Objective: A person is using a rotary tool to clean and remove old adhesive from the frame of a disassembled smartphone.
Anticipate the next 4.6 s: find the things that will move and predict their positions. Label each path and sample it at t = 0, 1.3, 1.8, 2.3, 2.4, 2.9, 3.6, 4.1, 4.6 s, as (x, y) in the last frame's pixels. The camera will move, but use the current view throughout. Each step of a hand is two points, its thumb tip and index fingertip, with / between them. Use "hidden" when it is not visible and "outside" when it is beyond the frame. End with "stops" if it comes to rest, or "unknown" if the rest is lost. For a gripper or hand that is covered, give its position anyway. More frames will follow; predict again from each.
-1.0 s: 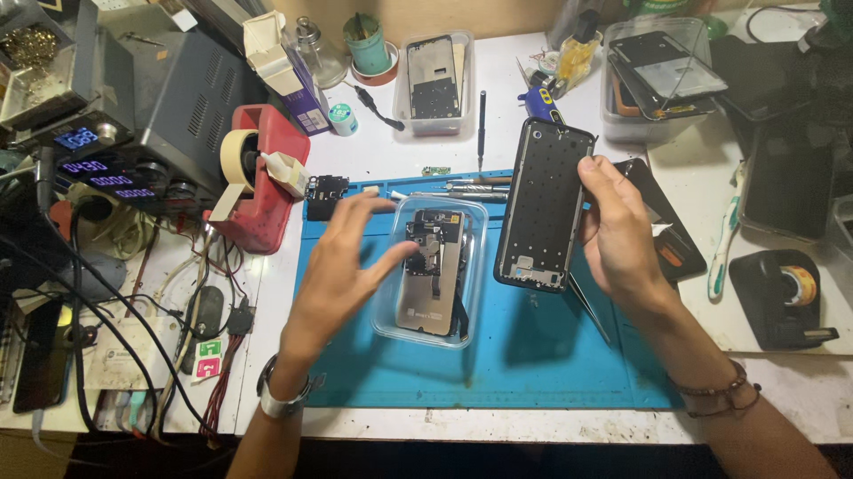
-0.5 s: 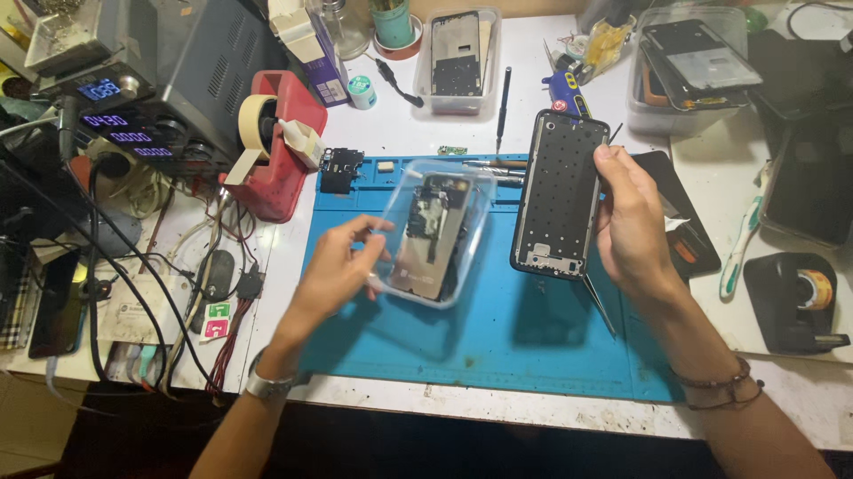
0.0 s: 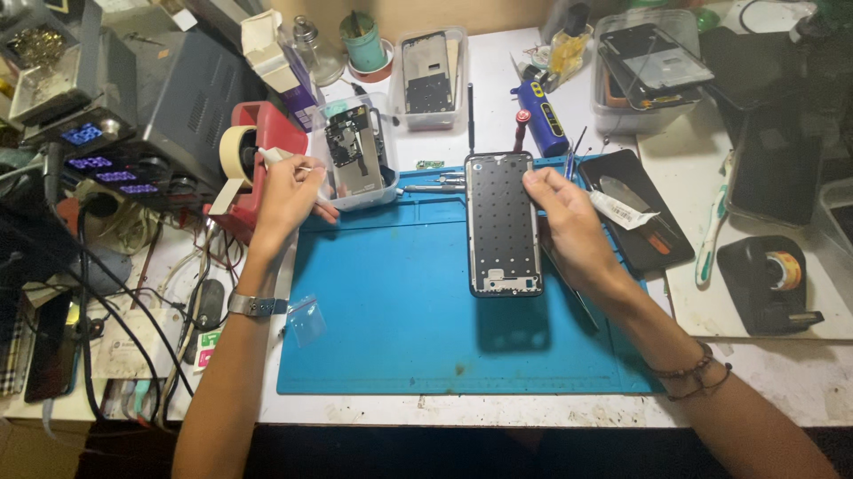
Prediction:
black smartphone frame: (503, 224) (396, 231) (405, 244) (390, 226) (369, 213) (386, 238) (425, 246) (439, 239) (439, 272)
white glue tube: (621, 210) (621, 210) (621, 210) (621, 210) (621, 210) (621, 210) (621, 210) (577, 177) (511, 240)
left hand: (324, 180)/(329, 176) (334, 195)/(434, 186) (368, 204)/(454, 214) (352, 192)/(433, 189) (323, 179)/(411, 167) (331, 203)/(422, 176) (397, 208)/(461, 219) (407, 204)/(468, 217) (442, 287)/(487, 253)
right hand: (529, 178)/(517, 194) (480, 221)/(472, 221) (482, 217)/(477, 240) (434, 291)/(438, 290) (390, 388)/(394, 346) (281, 416)/(280, 412) (506, 336)/(499, 323) (568, 197)/(583, 175) (493, 237)/(497, 216)

